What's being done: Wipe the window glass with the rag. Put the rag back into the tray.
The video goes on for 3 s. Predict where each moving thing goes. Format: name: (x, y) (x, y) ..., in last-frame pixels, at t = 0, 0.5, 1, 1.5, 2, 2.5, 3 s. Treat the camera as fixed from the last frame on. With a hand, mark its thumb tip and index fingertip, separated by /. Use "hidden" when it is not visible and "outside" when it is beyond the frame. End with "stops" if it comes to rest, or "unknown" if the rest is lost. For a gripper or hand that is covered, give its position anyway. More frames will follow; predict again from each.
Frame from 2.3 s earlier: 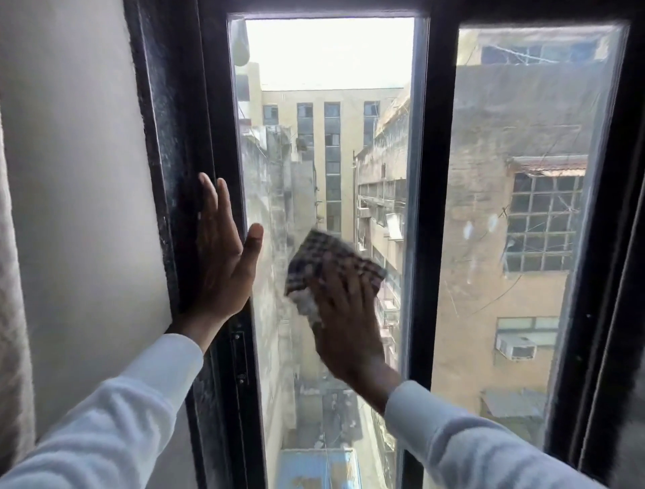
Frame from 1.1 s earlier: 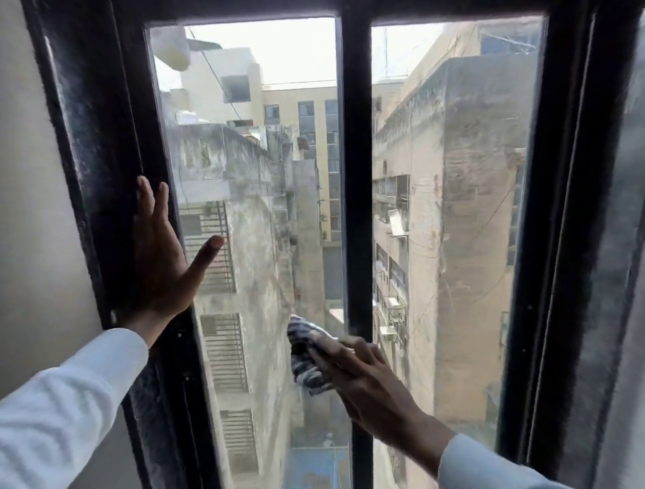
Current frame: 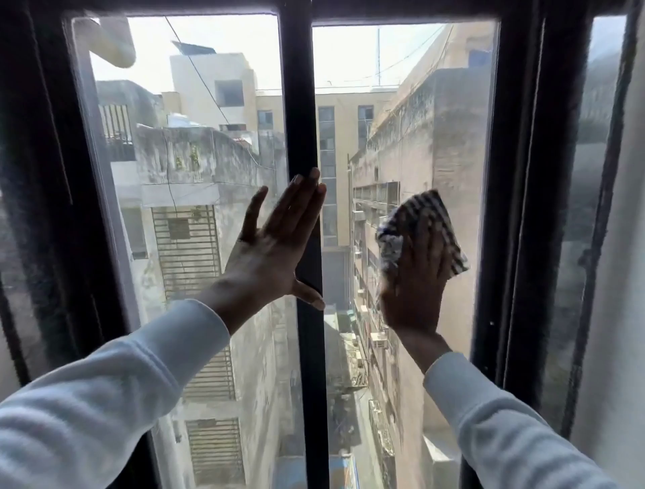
blue and white checkered rag: (420, 235) (421, 289) (373, 261) (386, 310) (414, 338) outside hidden
left hand: (322, 309)/(311, 189) (326, 313)/(315, 187) (325, 314)/(315, 187) (324, 309)/(317, 183) (341, 268)/(362, 326) outside outside
right hand: (390, 263)/(408, 223) (389, 307)/(413, 276) (352, 296)/(343, 251) (360, 327)/(355, 303) (455, 291)/(391, 302) outside unknown

